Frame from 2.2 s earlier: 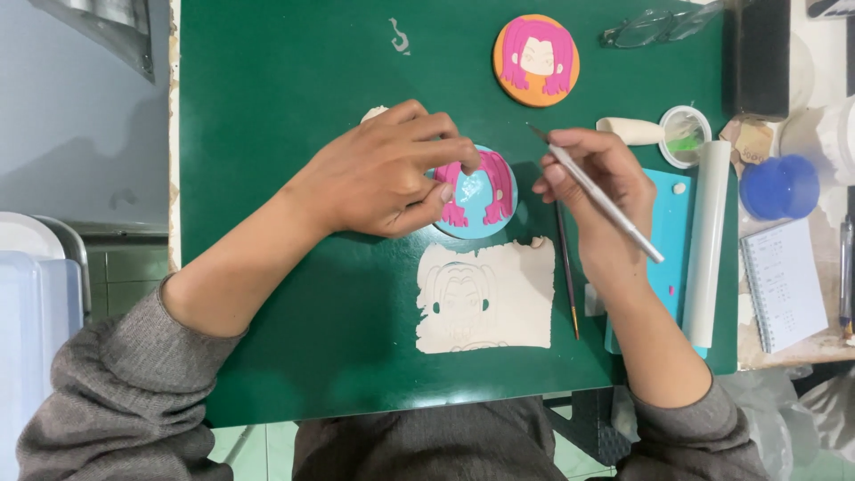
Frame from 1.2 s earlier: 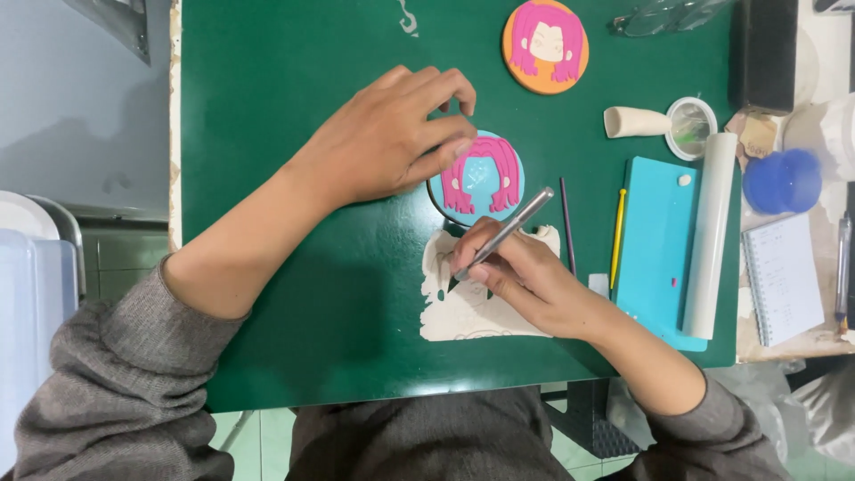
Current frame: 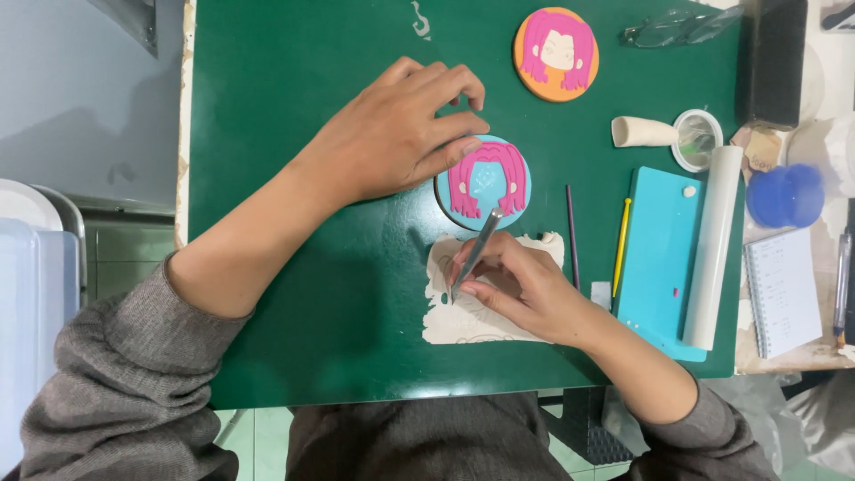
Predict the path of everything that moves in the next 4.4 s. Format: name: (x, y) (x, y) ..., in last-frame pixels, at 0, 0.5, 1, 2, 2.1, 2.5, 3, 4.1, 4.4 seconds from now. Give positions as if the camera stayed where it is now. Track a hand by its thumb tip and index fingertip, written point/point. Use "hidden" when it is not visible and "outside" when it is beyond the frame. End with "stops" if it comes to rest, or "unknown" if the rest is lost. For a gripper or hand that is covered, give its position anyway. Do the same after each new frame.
silver craft knife: (476, 251) (474, 249) (479, 238) (494, 224) (496, 224) (501, 218) (522, 214) (534, 271) (533, 271)
right hand: (469, 285)/(461, 266) (466, 285)/(459, 265) (469, 276)/(469, 254) (473, 266)/(487, 244) (473, 265)/(492, 247) (476, 258)/(501, 242) (488, 253)/(503, 230) (493, 283)/(498, 263) (491, 283)/(496, 261)

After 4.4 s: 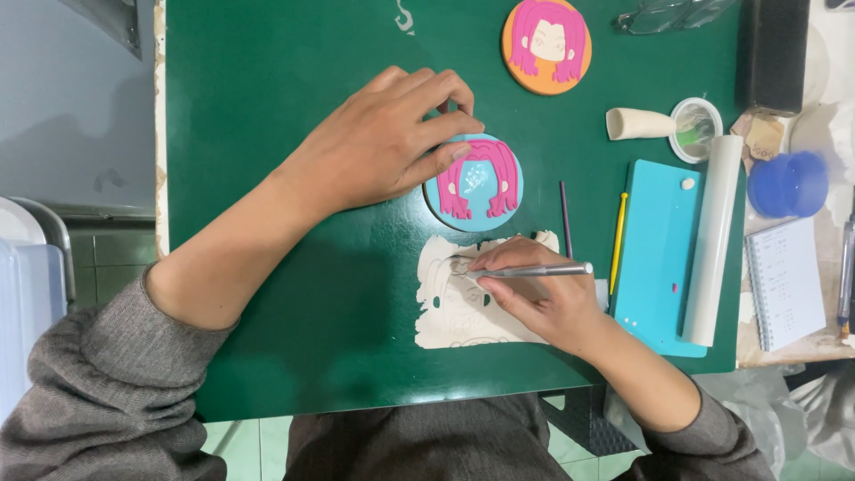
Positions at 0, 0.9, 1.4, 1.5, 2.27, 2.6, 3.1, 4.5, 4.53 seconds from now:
left hand: (465, 145)/(470, 128) (466, 146)/(468, 130) (466, 148)/(468, 132) (465, 147)/(468, 130) (464, 147)/(467, 132) (466, 148)/(490, 117) (466, 149)/(486, 120) stops
right hand: (484, 286)/(488, 264) (485, 285)/(492, 264) (489, 283)/(494, 265) (492, 281)/(495, 262) (495, 279)/(496, 258) (498, 280)/(498, 259) (497, 282)/(502, 261) (488, 299)/(501, 277) (488, 298)/(501, 278)

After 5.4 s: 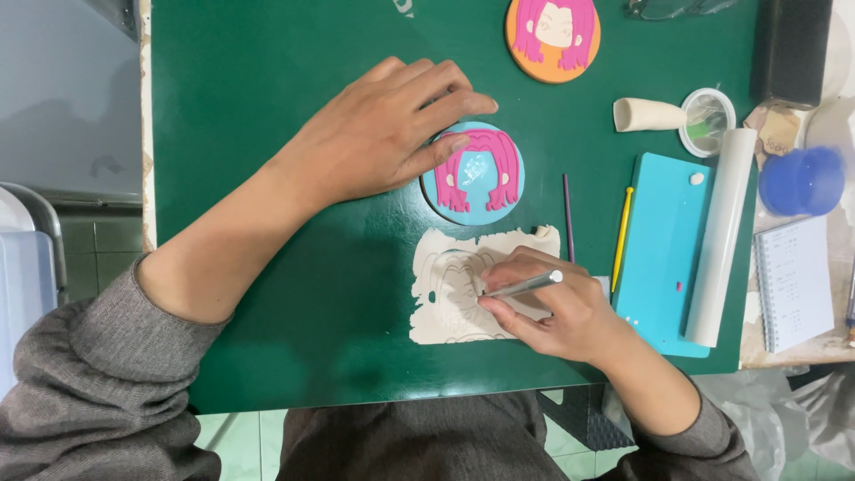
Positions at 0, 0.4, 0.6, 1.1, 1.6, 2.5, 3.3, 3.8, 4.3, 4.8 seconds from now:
silver craft knife: (521, 287) (518, 289) (536, 283) (529, 372) (515, 373) (520, 362) (535, 347) (547, 347) stops
right hand: (483, 304)/(493, 284) (481, 309)/(497, 289) (495, 310)/(499, 292) (487, 355)/(485, 342) (472, 348)/(476, 342) (484, 349)/(479, 336) (491, 338)/(490, 331) (507, 340)/(501, 331) stops

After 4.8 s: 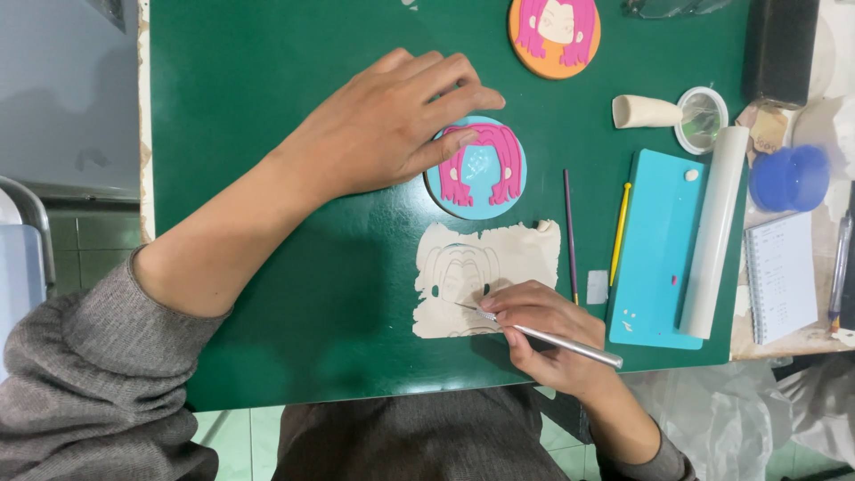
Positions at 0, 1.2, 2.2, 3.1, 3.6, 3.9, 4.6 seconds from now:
silver craft knife: (544, 337) (561, 327) (573, 319) (567, 312) (533, 328) (528, 328) (524, 329)
right hand: (505, 331)/(498, 321) (518, 323)/(515, 315) (529, 313)/(527, 306) (513, 317)/(529, 301) (491, 330)/(504, 312) (488, 332)/(500, 313) (483, 331)/(492, 312)

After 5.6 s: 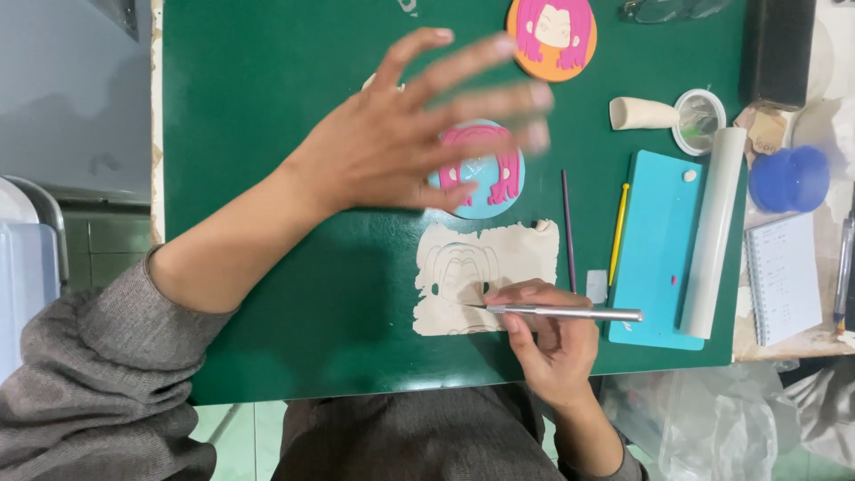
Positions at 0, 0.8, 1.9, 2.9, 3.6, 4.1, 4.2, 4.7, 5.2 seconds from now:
silver craft knife: (558, 311) (565, 314) (529, 366) (537, 356) (512, 357) (508, 360) (508, 363) (515, 352) (524, 333)
left hand: (489, 172)/(540, 135) (504, 170)/outside (422, 131)/(371, 132) (529, 334)/(594, 256) (475, 167)/(416, 184) (469, 166)/(429, 187) (471, 166)/(419, 184) (472, 165)/(430, 185) (471, 167)/(430, 188)
right hand: (511, 318)/(525, 298) (517, 318)/(534, 300) (486, 351)/(495, 343) (498, 346)/(513, 334) (480, 345)/(498, 341) (479, 346)/(491, 342) (477, 349)/(490, 340) (483, 344)/(487, 326) (481, 330)/(471, 318)

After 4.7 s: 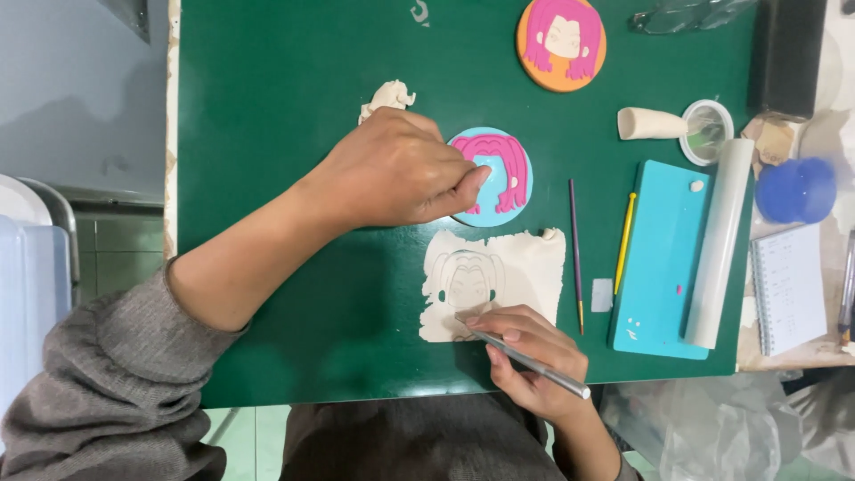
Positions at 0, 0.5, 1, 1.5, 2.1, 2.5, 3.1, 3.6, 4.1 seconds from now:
silver craft knife: (525, 359) (534, 340) (540, 327) (540, 328) (504, 398) (499, 405) (500, 402) (669, 377) (666, 383)
left hand: (484, 173)/(441, 192) (483, 176)/(441, 195) (484, 172)/(438, 191) (484, 168)/(468, 180) (483, 165)/(469, 176) (481, 162)/(468, 175) (483, 166)/(466, 174) (475, 162)/(472, 173) (474, 165)/(474, 171)
right hand: (492, 350)/(497, 334) (490, 337)/(480, 325) (504, 329)/(508, 312) (507, 328)/(513, 315) (479, 364)/(477, 343) (471, 351)/(477, 350) (469, 351)/(459, 315) (641, 319)/(639, 291) (639, 324)/(632, 300)

